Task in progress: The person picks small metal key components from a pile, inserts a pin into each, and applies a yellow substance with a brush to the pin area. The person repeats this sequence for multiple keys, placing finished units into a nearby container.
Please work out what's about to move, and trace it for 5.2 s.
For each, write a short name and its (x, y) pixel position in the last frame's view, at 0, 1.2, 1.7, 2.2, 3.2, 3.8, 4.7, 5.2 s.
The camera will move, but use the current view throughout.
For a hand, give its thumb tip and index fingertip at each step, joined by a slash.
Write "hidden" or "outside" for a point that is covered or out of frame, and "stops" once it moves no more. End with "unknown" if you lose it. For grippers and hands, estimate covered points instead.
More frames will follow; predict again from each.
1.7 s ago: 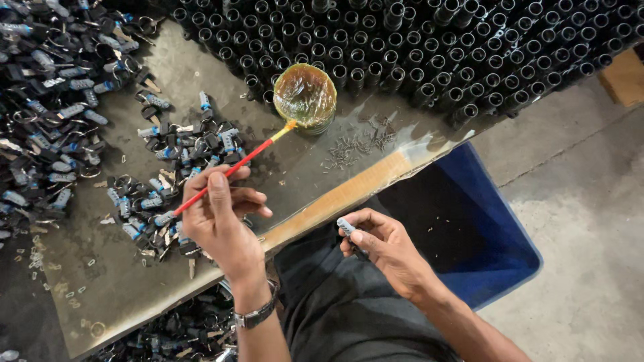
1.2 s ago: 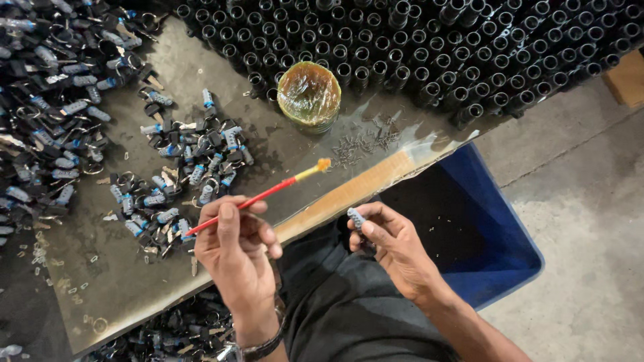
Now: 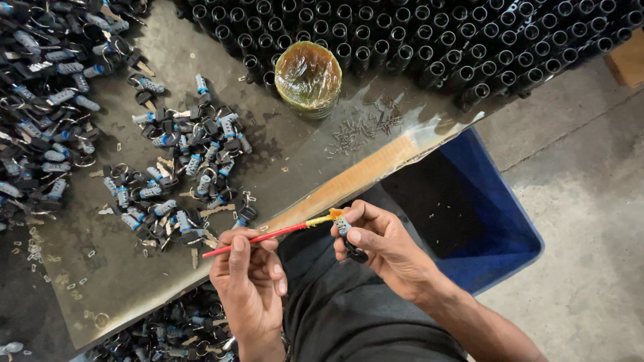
red-handled paintbrush: (274, 234) (269, 238) (265, 241) (270, 241) (244, 256) (260, 251) (257, 248) (249, 247)
grey and blue lock cylinder with key: (346, 233) (346, 231) (345, 230) (347, 233) (382, 230) (377, 227) (420, 226) (558, 213)
left hand: (234, 240)/(251, 239) (233, 245)/(248, 241) (231, 247)/(245, 243) (236, 247)/(251, 244) (204, 269)/(221, 263) (222, 261)/(237, 256) (220, 255)/(234, 253) (215, 252)/(231, 257)
right hand: (352, 232)/(349, 224) (352, 230)/(349, 221) (352, 230)/(349, 222) (351, 230)/(348, 222) (343, 245)/(344, 230) (338, 235)/(340, 229) (391, 230)/(389, 224) (533, 193)/(525, 198)

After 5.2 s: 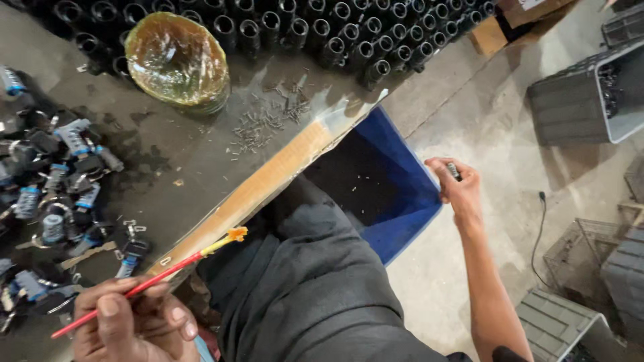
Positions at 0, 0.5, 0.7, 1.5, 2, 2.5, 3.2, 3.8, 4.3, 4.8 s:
red-handled paintbrush: (156, 281) (165, 280) (161, 282) (179, 264) (190, 282) (187, 279) (178, 256) (51, 121) (62, 93) (62, 93)
grey and blue lock cylinder with key: (454, 172) (422, 161) (411, 161) (346, 215) (295, 231) (292, 238) (295, 226) (285, 216) outside hidden
left hand: (105, 303)/(132, 300) (117, 300)/(143, 295) (115, 302)/(142, 294) (138, 282)/(157, 272) (153, 297)/(172, 286) (150, 294)/(167, 285) (132, 270)/(152, 262) (19, 117)/(47, 109) outside (151, 272)/(124, 265)
right hand: (434, 158)/(428, 163) (395, 158)/(407, 136) (388, 159)/(392, 137) (357, 222)/(328, 201) (300, 244)/(274, 215) (299, 245)/(301, 230) (299, 233)/(304, 219) (295, 227)/(295, 213) outside/(152, 357) (230, 297)/(217, 269)

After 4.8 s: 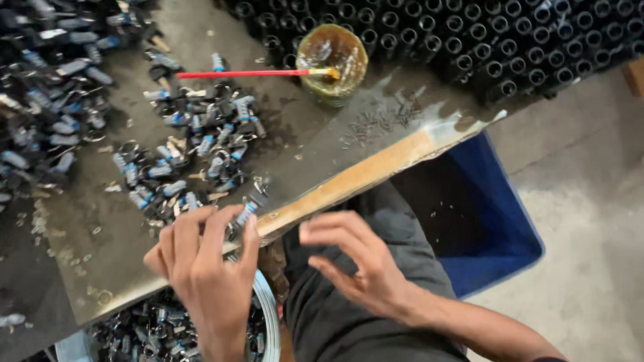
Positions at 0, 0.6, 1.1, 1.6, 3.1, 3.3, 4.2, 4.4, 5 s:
grey and blue lock cylinder with key: (251, 208) (376, 234) (362, 223) (368, 222) (396, 199) (389, 219) (423, 247) (418, 247) (415, 243)
left hand: (257, 224)/(242, 212) (347, 201)/(331, 166) (320, 217)/(318, 206) (310, 219)/(308, 207) (297, 213)/(287, 204) (282, 215)/(261, 208) (285, 220)/(272, 211) (313, 233)/(292, 218) (341, 185)/(350, 171)
right hand: (310, 264)/(307, 236) (382, 234)/(363, 232) (373, 228)/(362, 220) (376, 227)/(368, 218) (378, 194)/(378, 181) (369, 222)/(370, 205) (418, 249)/(422, 240) (415, 248)/(417, 240) (408, 246)/(409, 237)

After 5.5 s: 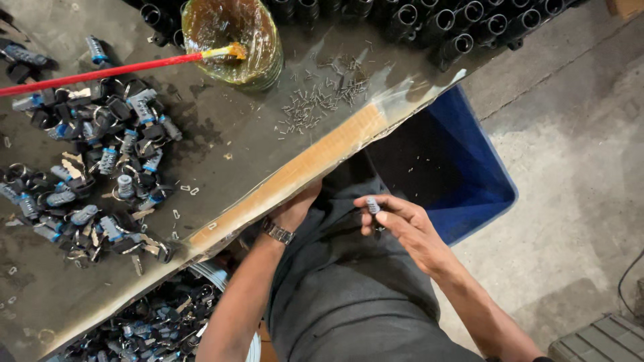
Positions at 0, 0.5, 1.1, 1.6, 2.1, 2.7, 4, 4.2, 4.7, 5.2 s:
red-handled paintbrush: (119, 71) (119, 71) (119, 71) (119, 71) (119, 71) (130, 67) (183, 255) (196, 259) (178, 261) (104, 104)
grey and blue lock cylinder with key: (375, 211) (376, 218) (341, 253) (343, 249) (346, 240) (327, 250) (316, 201) (315, 204) (313, 207) (307, 204)
left hand: (287, 151)/(288, 133) (335, 208)/(329, 205) (317, 245)/(318, 243) (326, 251)/(316, 246) (332, 251)/(318, 247) (129, 70)/(126, 57) (145, 259)/(157, 242) (160, 270)/(168, 256) (158, 271)/(165, 259) (132, 103)/(119, 90)
right hand: (380, 214)/(361, 205) (382, 226)/(366, 214) (351, 260)/(336, 253) (351, 258)/(344, 249) (354, 253)/(350, 241) (333, 259)/(322, 247) (327, 202)/(321, 199) (324, 204)/(319, 200) (323, 209)/(318, 205) (321, 214)/(310, 203)

